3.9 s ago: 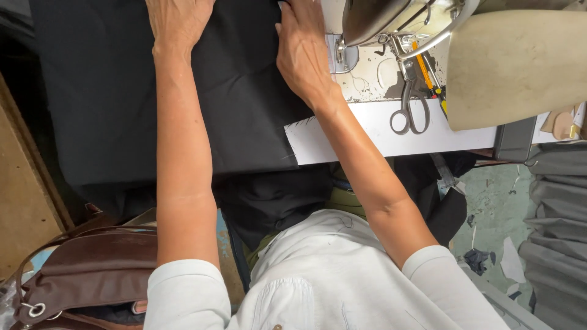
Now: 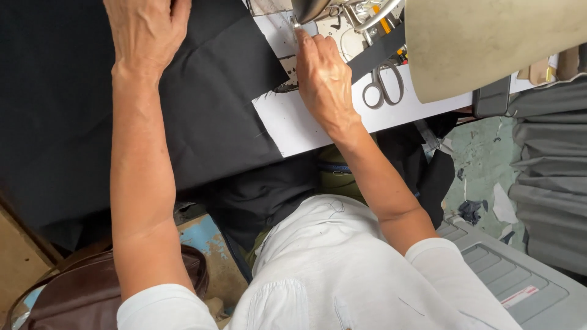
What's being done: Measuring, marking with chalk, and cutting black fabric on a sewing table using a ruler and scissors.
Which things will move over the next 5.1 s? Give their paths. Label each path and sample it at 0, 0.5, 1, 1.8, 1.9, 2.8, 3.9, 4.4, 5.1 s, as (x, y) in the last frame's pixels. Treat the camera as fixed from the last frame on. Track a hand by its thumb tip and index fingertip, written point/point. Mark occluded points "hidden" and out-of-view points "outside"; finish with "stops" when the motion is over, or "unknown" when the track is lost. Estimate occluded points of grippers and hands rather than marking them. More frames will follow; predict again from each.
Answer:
large black fabric: hidden (132, 112) (132, 112) (127, 115) (129, 116) (131, 129) stops
clear plastic ruler: hidden (154, 54) (160, 68) (166, 80) (165, 76) (193, 122) (200, 124) (199, 125) (199, 129)
right hand: (309, 50)/(302, 34) (275, 78)/(272, 81) (276, 72)/(269, 76) (236, 171)/(226, 121) (234, 170)/(226, 116) (241, 161)/(249, 120) (302, 128)/(302, 111) (385, 85)/(405, 65) (355, 60)/(360, 47)

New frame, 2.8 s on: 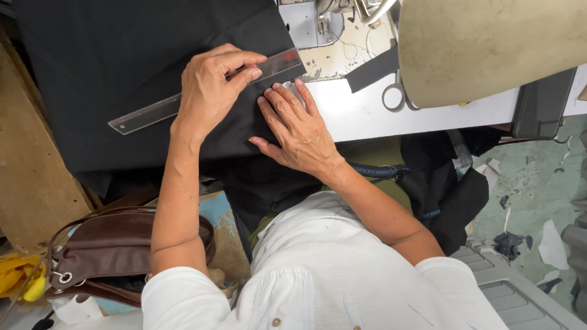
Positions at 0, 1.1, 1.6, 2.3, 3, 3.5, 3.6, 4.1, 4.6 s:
clear plastic ruler: (207, 93) (214, 96) (214, 98) (214, 101) (205, 114) (204, 115) stops
white tailor's chalk: hidden hidden hidden hidden (360, 56) (342, 88) (339, 89) (291, 92) (290, 91)
left hand: (259, 70)/(263, 60) (260, 72)/(265, 61) (262, 72)/(264, 61) (266, 75)/(268, 64) (258, 87)/(258, 77) stops
right hand: (247, 138)/(260, 99) (308, 113)/(311, 96) (408, 81)/(434, 61) (379, 49)/(386, 36) (353, 55)/(357, 54) (344, 90)/(344, 91) (341, 92)/(342, 93) (291, 95)/(298, 96) (289, 93)/(296, 95)

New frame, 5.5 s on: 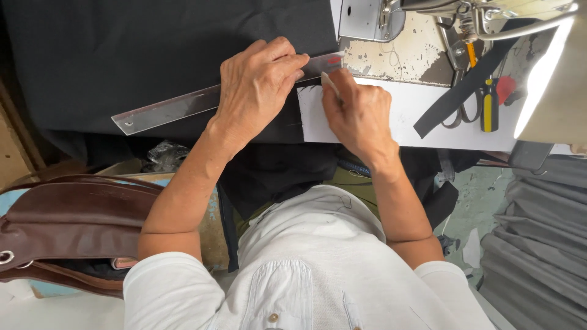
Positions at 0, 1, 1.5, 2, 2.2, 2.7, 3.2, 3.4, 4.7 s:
large black fabric: (165, 69) (165, 69) (165, 69) (165, 69) (165, 69) (165, 69) (165, 69) (165, 69) (184, 18)
clear plastic ruler: (229, 93) outside outside outside outside outside outside outside outside
white tailor's chalk: (329, 84) (319, 96) (319, 97) (321, 96) (322, 94) outside outside outside (265, 4)
left hand: (299, 67)/(302, 60) outside outside outside outside outside outside outside outside
right hand: (333, 82)/(337, 82) (322, 98)/(320, 79) (322, 99)/(319, 80) (323, 97)/(318, 82) (324, 95)/(320, 78) outside outside outside (277, 10)/outside

